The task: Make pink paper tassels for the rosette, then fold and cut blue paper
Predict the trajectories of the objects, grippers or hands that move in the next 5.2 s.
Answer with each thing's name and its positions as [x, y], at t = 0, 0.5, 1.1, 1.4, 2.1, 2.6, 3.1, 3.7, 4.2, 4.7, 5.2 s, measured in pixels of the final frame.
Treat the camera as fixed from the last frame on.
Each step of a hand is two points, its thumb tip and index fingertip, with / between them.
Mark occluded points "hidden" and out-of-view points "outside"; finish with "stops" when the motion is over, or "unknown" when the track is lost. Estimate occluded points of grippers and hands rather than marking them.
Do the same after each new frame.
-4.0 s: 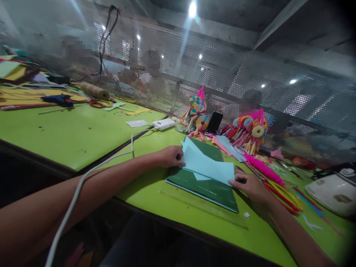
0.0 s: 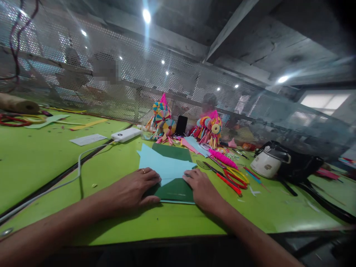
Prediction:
light blue paper sheet: [167, 167] [167, 166] [174, 172] [175, 171] [180, 175] [183, 176] [180, 176] [181, 177] stops
light blue folded paper triangle: [165, 182] [165, 182] [154, 164] [150, 156] stops
red and black utility knife: [224, 179] [224, 179] [224, 179] [224, 179] hidden hidden [218, 172] [218, 192] [216, 194] stops
right hand: [192, 185]/[181, 178] [207, 181]/[197, 174] [195, 173]/[193, 164] [191, 168]/[188, 162] [199, 174]/[194, 162] [212, 165]/[208, 160] [220, 177]/[222, 179] [218, 198]/[214, 193] [217, 201]/[212, 194] [218, 202]/[214, 196] [219, 202]/[215, 197]

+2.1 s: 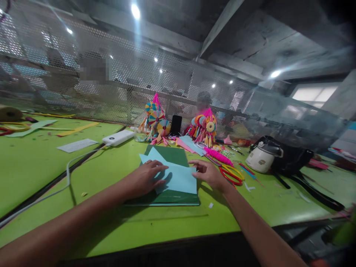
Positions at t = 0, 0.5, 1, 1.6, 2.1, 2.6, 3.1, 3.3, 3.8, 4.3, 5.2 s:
red and black utility knife: hidden hidden [214, 171] [213, 191] [211, 194] [211, 195] [211, 195] [213, 197] [213, 197] [214, 198] [207, 196]
left hand: [165, 181]/[170, 170] [167, 176]/[172, 172] [167, 174]/[165, 179] [168, 176]/[167, 179] [168, 175]/[179, 164] [168, 176]/[177, 177] stops
right hand: [194, 174]/[189, 163] [207, 165]/[203, 160] [216, 175]/[219, 177] [213, 197]/[210, 192] [213, 200]/[208, 194] [214, 201]/[210, 196] [214, 202]/[211, 197] [215, 203]/[212, 198] [217, 204]/[215, 199] [219, 206]/[217, 200] [208, 204]/[208, 200]

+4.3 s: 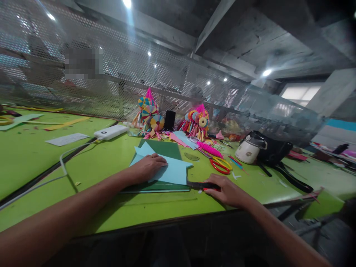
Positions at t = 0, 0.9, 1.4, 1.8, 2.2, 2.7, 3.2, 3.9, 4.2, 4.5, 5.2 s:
light blue paper sheet: [170, 170] [170, 170] [170, 170] [170, 170] [170, 170] [169, 169] [164, 167] stops
red and black utility knife: [202, 185] [191, 183] [185, 185] [182, 185] [179, 185] [169, 183] [175, 177] [179, 177] [180, 178] [181, 180] [162, 179]
left hand: [162, 167]/[168, 168] [161, 168]/[167, 168] [162, 167]/[168, 168] [162, 167]/[168, 168] [161, 168]/[168, 168] [161, 169]/[167, 169] [158, 164]/[166, 161] [153, 166]/[160, 166] stops
right hand: [207, 191]/[205, 187] [197, 190]/[197, 188] [193, 190]/[193, 188] [191, 190]/[192, 188] [189, 190]/[191, 189] [183, 189]/[186, 188] [186, 181]/[186, 179] [187, 181]/[185, 179] [186, 182]/[184, 180] [186, 184]/[185, 182] [176, 185]/[179, 184]

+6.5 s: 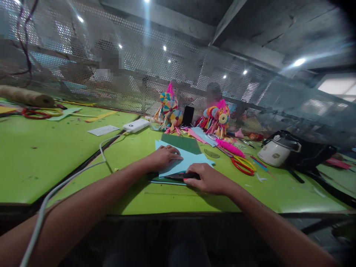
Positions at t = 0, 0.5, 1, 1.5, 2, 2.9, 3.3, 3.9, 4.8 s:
light blue paper sheet: [185, 161] [183, 163] [179, 163] stops
light blue paper strip: hidden hidden hidden [203, 157] [198, 132] [198, 133] [198, 134] [199, 134] [202, 136]
red and black utility knife: [188, 177] [189, 190] [215, 153] stops
left hand: [177, 160]/[183, 160] [177, 160]/[183, 161] [170, 147]/[172, 148] [164, 150]/[166, 150] [162, 150]/[166, 150] [163, 152]/[166, 152] [164, 152]/[166, 152] stops
right hand: [187, 181]/[188, 180] [193, 194]/[190, 188] [213, 153]/[212, 152] [201, 159]/[200, 158] [212, 134]/[212, 136] [202, 142]/[205, 144] unknown

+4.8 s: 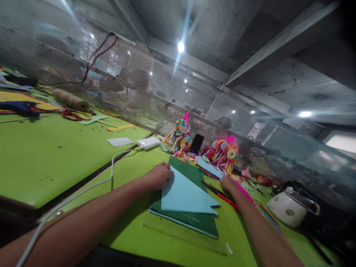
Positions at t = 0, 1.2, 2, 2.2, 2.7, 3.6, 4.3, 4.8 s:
light blue paper sheet: [184, 195] [177, 188] [181, 180] [177, 175] [184, 175] [194, 177] [191, 182] [198, 178]
left hand: [171, 179]/[171, 180] [171, 168]/[172, 157] [179, 156]/[177, 149] [176, 156]/[175, 151] [180, 159]/[178, 155] [188, 164]/[185, 155] [183, 173]/[182, 164] [177, 170]/[186, 165]
right hand: [218, 181]/[220, 179] [190, 194]/[189, 185] [193, 190]/[191, 188] [187, 198]/[187, 179] [190, 194]/[188, 178] [217, 171]/[212, 180] [212, 174]/[216, 185] [212, 178]/[213, 172]

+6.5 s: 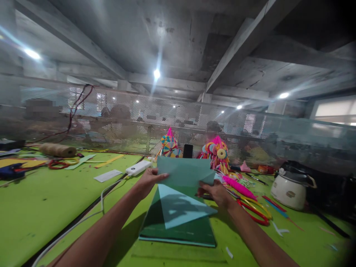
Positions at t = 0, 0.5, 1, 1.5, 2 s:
right hand: [200, 183]/[199, 188] [199, 181]/[198, 179] [198, 180]/[200, 177] [199, 179]/[207, 166] [199, 180]/[200, 174]

